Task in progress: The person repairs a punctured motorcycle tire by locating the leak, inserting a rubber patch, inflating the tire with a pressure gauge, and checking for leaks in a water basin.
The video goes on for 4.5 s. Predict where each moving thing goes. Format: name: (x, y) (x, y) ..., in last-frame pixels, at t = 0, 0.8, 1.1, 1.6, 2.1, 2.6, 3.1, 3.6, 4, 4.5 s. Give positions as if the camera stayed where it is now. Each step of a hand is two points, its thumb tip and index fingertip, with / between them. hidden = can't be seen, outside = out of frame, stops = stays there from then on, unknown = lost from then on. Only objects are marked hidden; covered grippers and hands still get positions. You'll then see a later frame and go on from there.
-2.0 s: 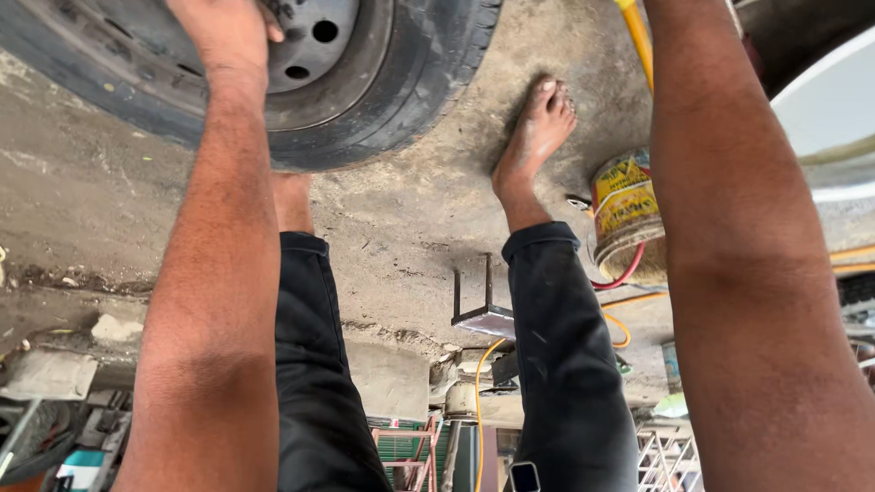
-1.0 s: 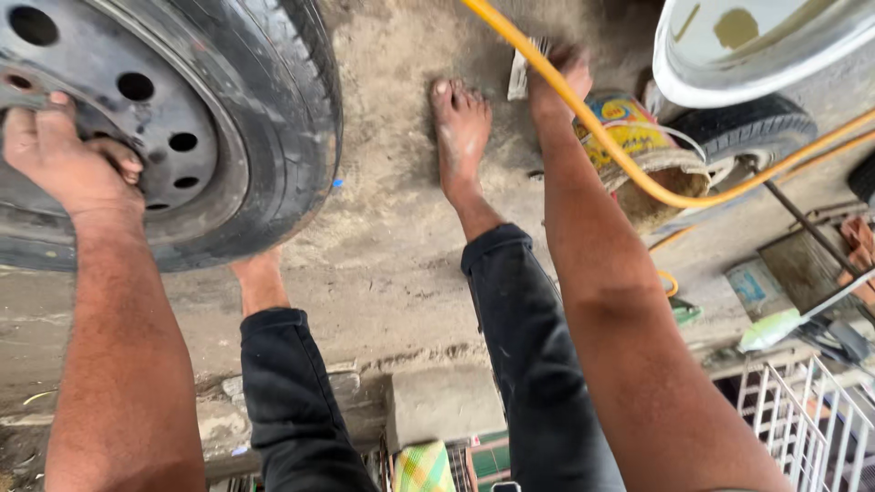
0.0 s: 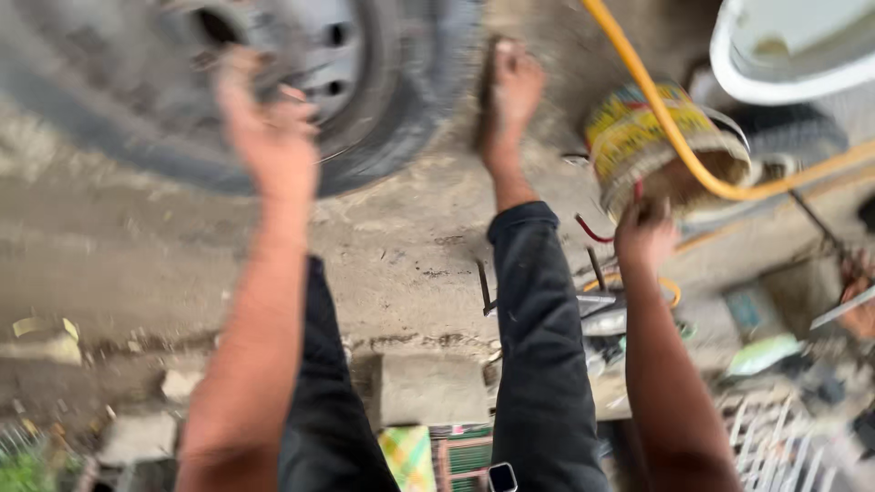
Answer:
car tire on grey steel rim: (226, 41) (139, 19) stops
red pressure gauge with red hose: (622, 212) (410, 210) (285, 228) (242, 208) (258, 193) (281, 202) (286, 204) (295, 207) (283, 205) (282, 200)
yellow air hose with nozzle: (656, 109) (656, 109) (656, 109) (656, 109) (656, 109) (531, 126) outside outside outside outside
left hand: (288, 105)/(246, 61) (296, 225)/(329, 201) (234, 214)/(268, 202) (217, 202)/(257, 181) (214, 196)/(258, 172) (227, 192)/(271, 178) (229, 188)/(278, 185) (246, 191)/(290, 191) (232, 189)/(277, 189) (235, 187)/(276, 186)
right hand: (629, 198)/(638, 200) (444, 309)/(438, 290) (413, 188)/(436, 156) outside outside outside outside outside outside outside

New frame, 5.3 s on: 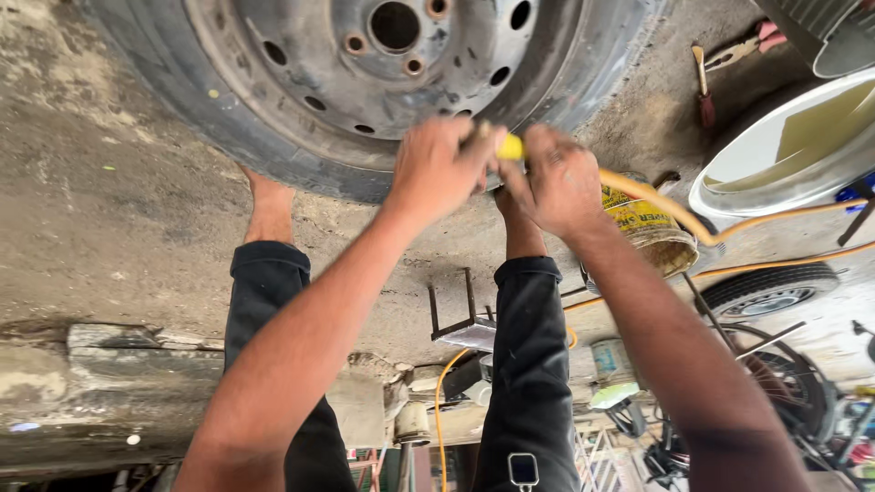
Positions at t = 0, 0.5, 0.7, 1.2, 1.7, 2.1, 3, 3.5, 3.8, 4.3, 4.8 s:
red pressure gauge with red hose: (455, 143) (508, 90) (511, 85) (515, 92) (506, 85) (499, 84) (492, 79) (498, 76) (495, 83) (497, 87) (496, 94)
yellow air hose with nozzle: (643, 191) (715, 115) (714, 120) (714, 126) (706, 128) (723, 122) (737, 121) (756, 120) (743, 127) (734, 130) (726, 134)
left hand: (496, 131)/(483, 160) (548, 11)/(527, 23) (549, 4)/(526, 32) (543, 3)/(523, 54) (532, 11)/(505, 56) (527, 3)/(500, 52) (519, 0)/(495, 48) outside/(498, 46) (522, 5)/(491, 55) (521, 11)/(500, 61) (524, 12)/(493, 62)
right hand: (498, 163)/(527, 150) (580, 41)/(585, 62) (577, 28)/(582, 61) (573, 31)/(577, 64) (558, 42)/(565, 69) (554, 39)/(563, 68) (544, 36)/(558, 64) (552, 34)/(562, 63) (550, 41)/(561, 69) (549, 46)/(559, 72) (548, 50)/(559, 75)

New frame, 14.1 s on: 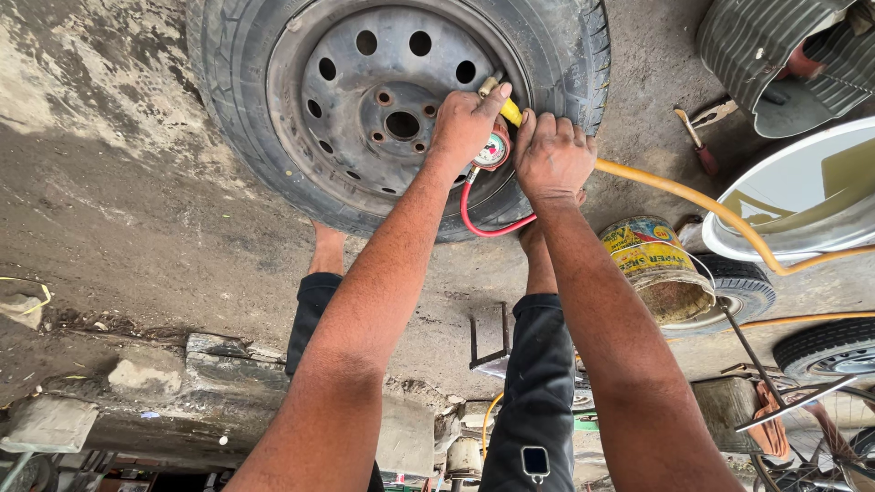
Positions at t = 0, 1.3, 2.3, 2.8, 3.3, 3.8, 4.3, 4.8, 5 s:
red pressure gauge with red hose: (491, 149) (492, 149) (423, 334) (428, 262) (442, 230) (390, 246) (400, 249) (715, 173) (834, 194)
yellow air hose with nozzle: (664, 183) (665, 183) (682, 258) stops
left hand: (507, 86)/(493, 127) (509, 87)/(491, 127) (414, 306)/(430, 321) (381, 256)/(419, 251) (372, 233)/(414, 223) (346, 232)/(388, 245) (373, 233)/(406, 255) (410, 242)/(422, 239) (414, 242)/(421, 234)
right hand: (531, 113)/(541, 134) (530, 115)/(542, 135) (554, 280)/(552, 278) (528, 141)/(529, 136) (541, 98)/(543, 93) (581, 218)/(586, 215) (485, 338)/(502, 322) (751, 307)/(722, 303) (812, 266)/(814, 267)

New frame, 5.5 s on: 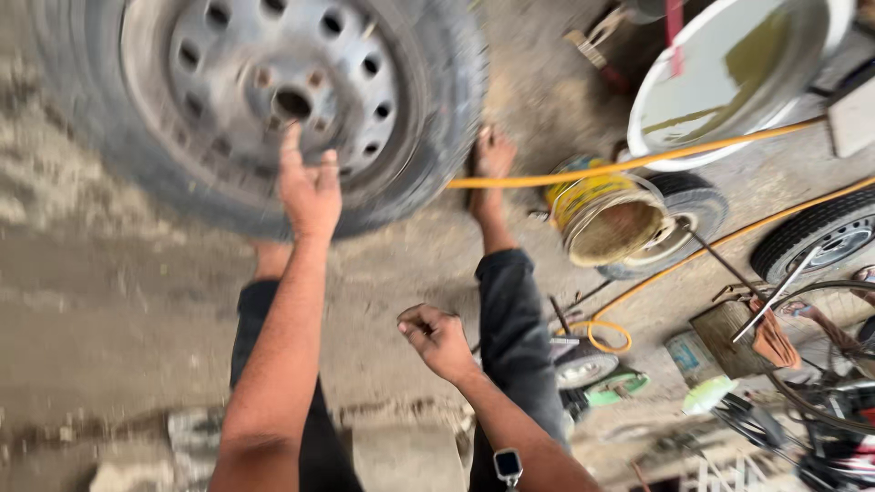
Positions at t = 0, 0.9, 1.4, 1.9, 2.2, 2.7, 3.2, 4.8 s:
car tire on grey steel rim: (280, 96) (430, 112) (517, 111) outside outside outside outside outside
left hand: (328, 159)/(294, 132) (335, 108)/(342, 106) (443, 343)/(388, 249) (705, 22)/outside outside outside outside unknown
right hand: (413, 323)/(413, 320) (534, 220)/(490, 203) (578, 213)/(509, 167) (425, 232)/(471, 150) (604, 31)/(592, 11) outside outside outside

